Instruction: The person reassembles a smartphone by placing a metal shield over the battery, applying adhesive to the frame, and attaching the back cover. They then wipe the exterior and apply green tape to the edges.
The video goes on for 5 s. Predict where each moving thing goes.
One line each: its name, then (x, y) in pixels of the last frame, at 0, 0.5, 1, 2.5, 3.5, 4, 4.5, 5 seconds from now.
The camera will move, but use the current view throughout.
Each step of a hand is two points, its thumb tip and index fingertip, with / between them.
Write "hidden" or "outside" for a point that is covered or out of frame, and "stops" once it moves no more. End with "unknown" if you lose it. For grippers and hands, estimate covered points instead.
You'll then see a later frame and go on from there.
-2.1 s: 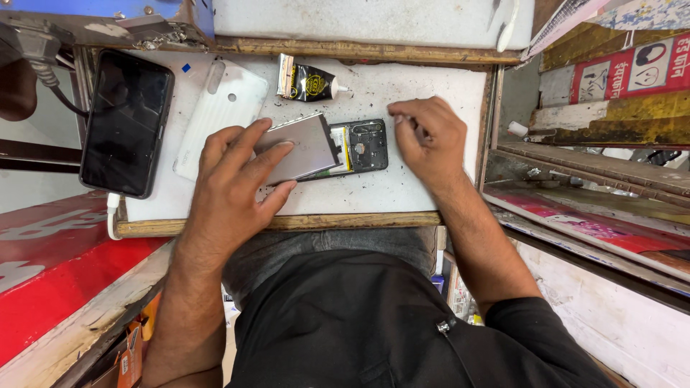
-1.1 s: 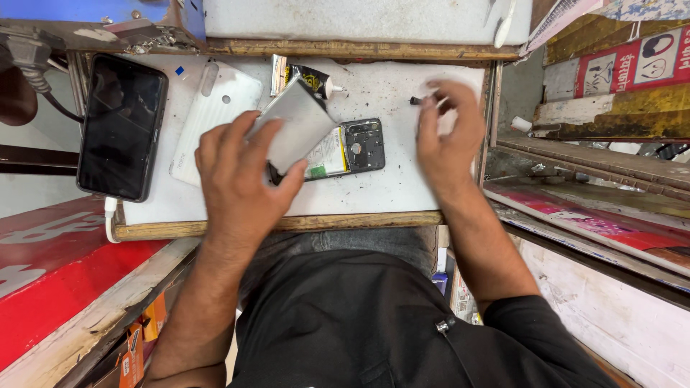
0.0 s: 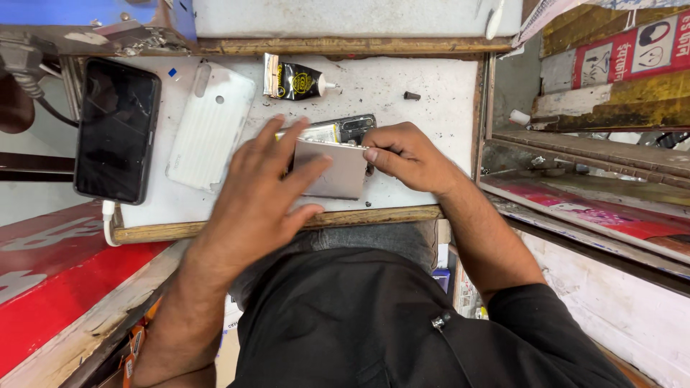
grey metal shield plate: (329, 170) (290, 156) (225, 127) (331, 140) (332, 157) (315, 164) stops
opened black smartphone without back cover: (326, 136) (314, 148) stops
red and orange screwdriver: hidden hidden hidden hidden hidden outside outside (259, 185)
left hand: (315, 207)/(318, 157) (290, 196)/(282, 153) (255, 172)/(216, 130) (215, 146)/(213, 141) (312, 192)/(314, 152) (291, 178)/(281, 154) (255, 174)/(253, 165) (261, 177)/(252, 152)
right hand: (366, 154)/(375, 164) (380, 129)/(375, 131) (435, 82)/(430, 89) (366, 144)/(371, 145) (362, 135)/(354, 123) (472, 51)/(474, 33) outside (307, 182)/(310, 165)

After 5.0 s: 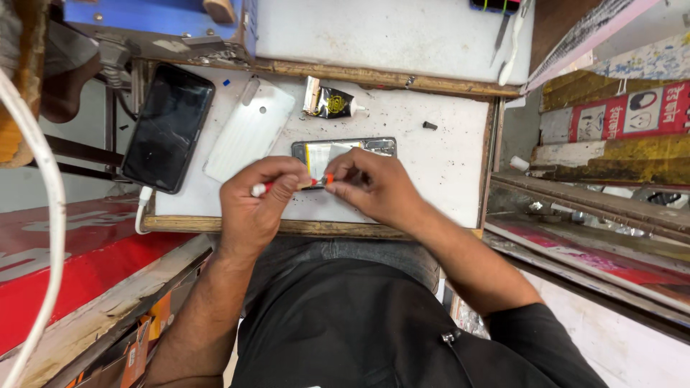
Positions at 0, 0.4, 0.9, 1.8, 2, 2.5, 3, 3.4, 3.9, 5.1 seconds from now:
grey metal shield plate: (341, 154) (354, 166) (358, 164) (363, 166) (363, 164) (341, 160) (341, 157) (336, 159) stops
red and orange screwdriver: (293, 185) (277, 175) (285, 170) (305, 172) hidden hidden hidden hidden (281, 163) (284, 164)
left hand: (299, 176)/(292, 155) (283, 176)/(256, 153) (295, 167)/(281, 147) (308, 179)/(326, 161) (305, 172)/(324, 153) (299, 171)/(310, 149) (308, 168)/(314, 146) (313, 167)/(309, 143) (296, 164)/(282, 136) (300, 166)/(284, 139)
right hand: (333, 189)/(338, 174) (359, 198)/(359, 162) (362, 200)/(361, 162) (373, 201)/(373, 164) (373, 201)/(375, 164) (355, 192)/(348, 161) (354, 190)/(349, 160) (354, 191)/(349, 162) (352, 192)/(347, 156) (349, 194)/(344, 171)

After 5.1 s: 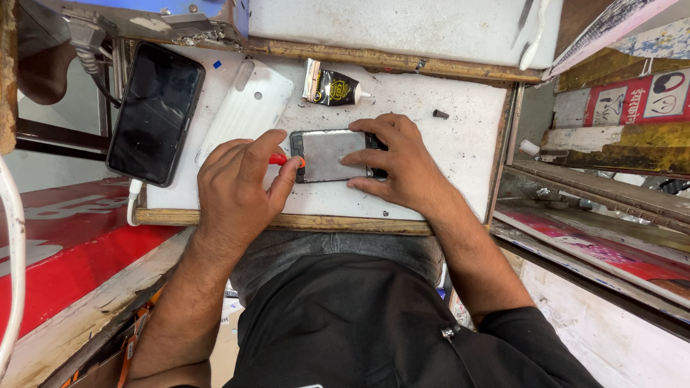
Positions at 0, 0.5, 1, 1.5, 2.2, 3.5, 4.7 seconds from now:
red and orange screwdriver: (281, 161) (280, 161) (279, 160) (274, 161) (280, 163) (307, 159) (301, 167)
left hand: (299, 162)/(280, 133) (296, 162)/(278, 134) (295, 162)/(276, 133) (293, 160)/(271, 135) (296, 162)/(278, 136) (303, 172)/(331, 149) (306, 170)/(319, 138)
right hand: (351, 190)/(347, 165) (351, 190)/(347, 164) (337, 195)/(329, 161) (323, 203)/(312, 170) (328, 187)/(317, 167) (333, 186)/(330, 159) (339, 186)/(336, 156)

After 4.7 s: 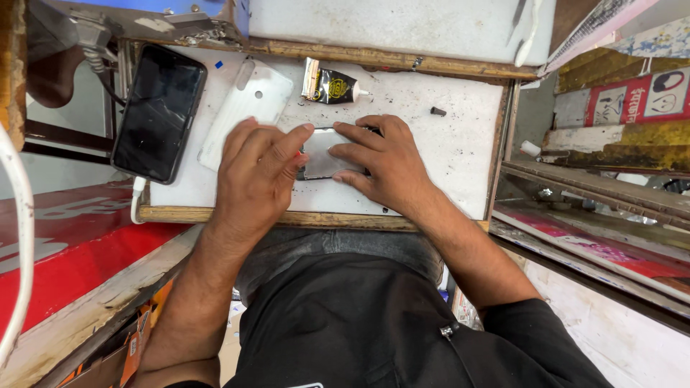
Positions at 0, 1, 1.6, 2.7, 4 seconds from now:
grey metal shield plate: (326, 154) (336, 155) (334, 154) (346, 146) (401, 139)
opened black smartphone without back cover: (339, 153) (341, 154) (344, 153) (348, 163) (397, 149)
red and orange screwdriver: (299, 160) hidden (291, 121) outside outside
left hand: (304, 164)/(316, 131) (315, 164)/(326, 131) (298, 133)/(286, 91) (334, 153)/(324, 129) (383, 164)/(381, 152)
right hand: (338, 181)/(334, 153) (368, 152)/(352, 132) (360, 159)/(360, 123) (364, 160)/(364, 134) (388, 145)/(385, 120)

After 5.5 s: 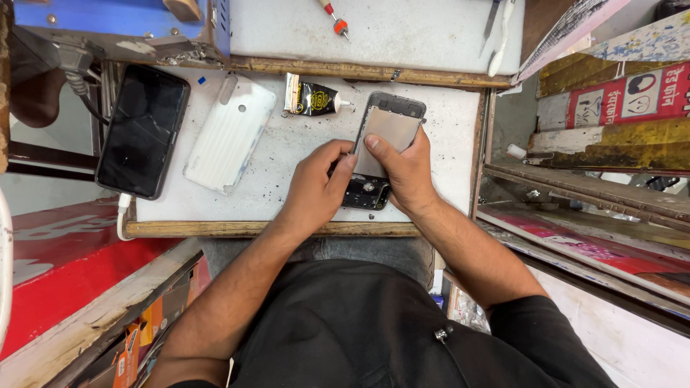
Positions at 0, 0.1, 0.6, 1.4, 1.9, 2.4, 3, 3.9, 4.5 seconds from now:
grey metal shield plate: (387, 138) (387, 139) (382, 144) (368, 154) (377, 150) (376, 149) (336, 186) (375, 160) (372, 160)
opened black smartphone without back cover: (383, 151) (382, 150) (378, 155) (366, 164) (375, 163) (374, 159) (333, 200) (380, 137) (379, 138)
left hand: (355, 153)/(354, 154) (353, 160)/(355, 152) (352, 149)/(354, 136) (343, 131)/(339, 149) (352, 174)/(350, 156) (348, 178)/(349, 166) (322, 186)/(323, 177) (355, 161)/(356, 143) (348, 170)/(355, 137)
right hand: (372, 140)/(379, 119) (373, 140)/(378, 119) (367, 148)/(369, 127) (352, 157)/(357, 130) (363, 149)/(364, 123) (371, 140)/(368, 124) (346, 197)/(336, 178) (373, 142)/(373, 122) (371, 142)/(375, 125)

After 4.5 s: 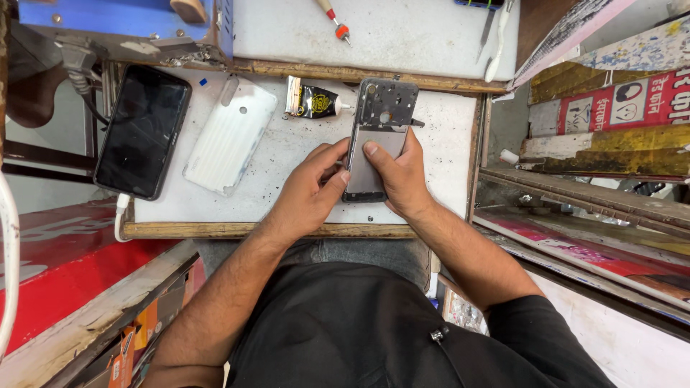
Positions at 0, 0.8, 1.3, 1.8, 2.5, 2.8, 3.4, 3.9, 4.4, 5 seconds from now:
grey metal shield plate: (373, 162) (367, 166) (363, 167) (360, 170) (358, 177) (352, 182) (256, 154) (332, 180) stops
opened black smartphone without back cover: (379, 140) (372, 145) (366, 147) (362, 151) (356, 158) (351, 164) (258, 133) (344, 175) (316, 167) (316, 167)
black and yellow glue tube: (316, 101) (316, 101) (316, 101) (316, 101) (316, 101) (316, 101) (316, 101) (316, 101) (300, 113) (360, 200)
left hand: (349, 171)/(356, 139) (346, 152)/(342, 154) (341, 132)/(338, 142) (333, 124)/(335, 138) (325, 148)/(327, 128) (317, 124)/(318, 132) (254, 133)/(233, 99) (342, 152)/(345, 139) (280, 95)/(274, 88) (352, 179)/(349, 163)
right hand: (372, 145)/(375, 128) (361, 150)/(367, 131) (355, 154)/(362, 130) (353, 158)/(360, 133) (353, 165)/(351, 140) (344, 172)/(348, 142) (399, 129)/(409, 118) (465, 115)/(467, 110) (431, 122)/(431, 122) (359, 165)/(370, 175)

